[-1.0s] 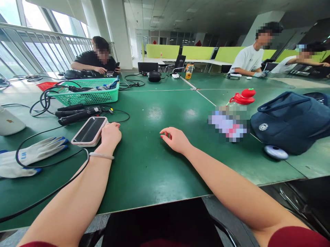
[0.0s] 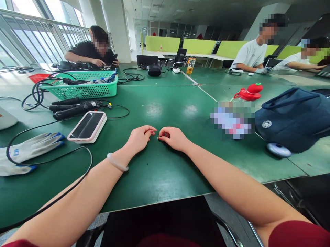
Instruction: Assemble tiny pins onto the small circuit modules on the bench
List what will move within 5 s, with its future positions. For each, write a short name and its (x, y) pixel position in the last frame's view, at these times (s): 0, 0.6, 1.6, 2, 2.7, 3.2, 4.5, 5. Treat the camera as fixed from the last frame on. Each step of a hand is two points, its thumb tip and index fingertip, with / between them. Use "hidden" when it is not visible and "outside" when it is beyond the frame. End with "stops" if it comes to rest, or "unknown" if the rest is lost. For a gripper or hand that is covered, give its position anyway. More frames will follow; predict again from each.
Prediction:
left hand: (151, 131)/(156, 131) (159, 136)/(161, 128) (157, 136)/(162, 129) (154, 135)/(156, 131) (156, 137)/(155, 133) (157, 138)/(155, 133) (159, 140)/(154, 135) (159, 141)/(154, 136)
right hand: (160, 138)/(160, 138) (162, 131)/(162, 134) (160, 133)/(162, 137) (160, 138)/(162, 140) (161, 138)/(159, 137) (162, 136)/(163, 138) (168, 135)/(166, 139) (169, 136)/(170, 139)

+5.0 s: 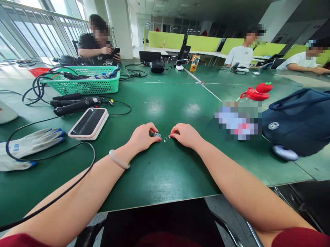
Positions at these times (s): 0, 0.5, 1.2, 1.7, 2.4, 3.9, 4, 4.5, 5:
small circuit module: (157, 135) (157, 134) (157, 134) (156, 135) (157, 134) (158, 135) (159, 135) (158, 132) (153, 128)
left hand: (161, 139)/(157, 134) (161, 138)/(156, 133) (161, 138)/(156, 133) (161, 139)/(157, 134) (161, 138)/(156, 133) (164, 140)/(158, 134) (164, 141)/(159, 134) (161, 135)/(156, 130) (156, 131)/(152, 128)
right hand: (171, 134)/(172, 137) (168, 136)/(172, 138) (170, 133)/(170, 136) (171, 134)/(172, 137) (171, 132)/(171, 135) (161, 136)/(162, 138) (161, 136)/(162, 138) (165, 133)/(162, 135) (157, 141)/(155, 141)

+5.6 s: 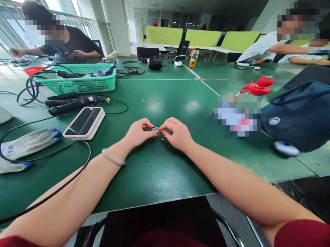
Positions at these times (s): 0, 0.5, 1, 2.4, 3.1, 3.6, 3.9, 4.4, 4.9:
left hand: (160, 134)/(153, 130) (159, 133)/(152, 130) (160, 138)/(154, 132) (161, 131)/(160, 126) (113, 123)/(117, 121) (118, 118)/(121, 117) (149, 123)/(152, 120) (131, 118)/(135, 116) (153, 129)/(158, 127)
right hand: (160, 130)/(159, 131) (165, 137)/(162, 134) (167, 132)/(166, 135) (156, 134)/(161, 135) (163, 129)/(173, 136) (161, 132)/(167, 139) (160, 138)/(158, 131) stops

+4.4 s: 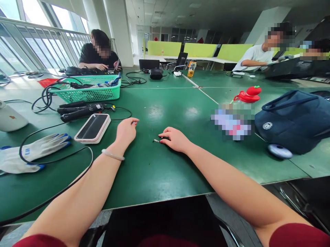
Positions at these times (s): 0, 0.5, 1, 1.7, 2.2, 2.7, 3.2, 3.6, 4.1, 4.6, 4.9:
tiny metal clip: (156, 141) (156, 141) (158, 142) (163, 139) stops
left hand: (135, 123)/(138, 122) (155, 133)/(160, 132) (151, 130)/(156, 130) (155, 134)/(159, 133) (156, 134)/(160, 133) (156, 134)/(158, 132) (157, 135)/(161, 131) (161, 138)/(164, 131) (162, 139)/(165, 129) (157, 135)/(159, 132) (155, 136)/(159, 132)
right hand: (160, 141)/(158, 137) (161, 142)/(159, 136) (159, 141)/(159, 141) (168, 135)/(164, 138) (168, 148)/(167, 144) (165, 142)/(164, 142) (165, 134)/(163, 134) (162, 134)/(164, 137) (161, 136)/(163, 138) (163, 144)/(165, 143) (164, 141)/(165, 143)

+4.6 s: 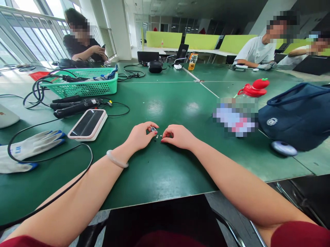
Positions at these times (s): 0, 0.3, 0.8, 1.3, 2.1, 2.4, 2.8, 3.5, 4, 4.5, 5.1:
small circuit module: (154, 129) (154, 130) (158, 134) (151, 129) (155, 133) (155, 132) (155, 133) (156, 134) (157, 133) (152, 129) (157, 130)
left hand: (156, 131)/(158, 128) (154, 132)/(158, 128) (161, 139)/(161, 134) (152, 132)/(152, 128) (156, 136)/(156, 132) (156, 135)/(156, 131) (156, 135)/(156, 131) (158, 136)/(157, 133) (160, 137)/(159, 133) (153, 132)/(152, 128) (159, 134)/(156, 130)
right hand: (162, 140)/(164, 139) (163, 137)/(164, 139) (162, 134)/(161, 137) (158, 137)/(157, 136) (161, 132)/(160, 135) (161, 137)/(163, 139) (162, 137)/(163, 137) (161, 132)/(161, 134) (160, 131)/(160, 134) (155, 141)/(154, 140) (161, 130)/(158, 129)

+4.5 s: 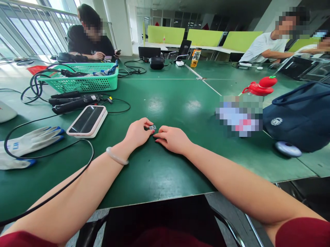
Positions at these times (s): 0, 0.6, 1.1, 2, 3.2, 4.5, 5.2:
small circuit module: (153, 128) (158, 129) (158, 129) (158, 130) (160, 129) hidden hidden
left hand: (153, 130)/(153, 126) (160, 132)/(157, 129) (162, 133)/(158, 129) (160, 135)/(158, 130) (161, 133)/(159, 127) (115, 122)/(119, 121) (158, 125)/(160, 122)
right hand: (156, 140)/(154, 138) (162, 128)/(160, 127) (162, 128)/(160, 128) (165, 134)/(165, 135) (163, 131)/(161, 128) (167, 124)/(167, 124) (159, 138)/(158, 131)

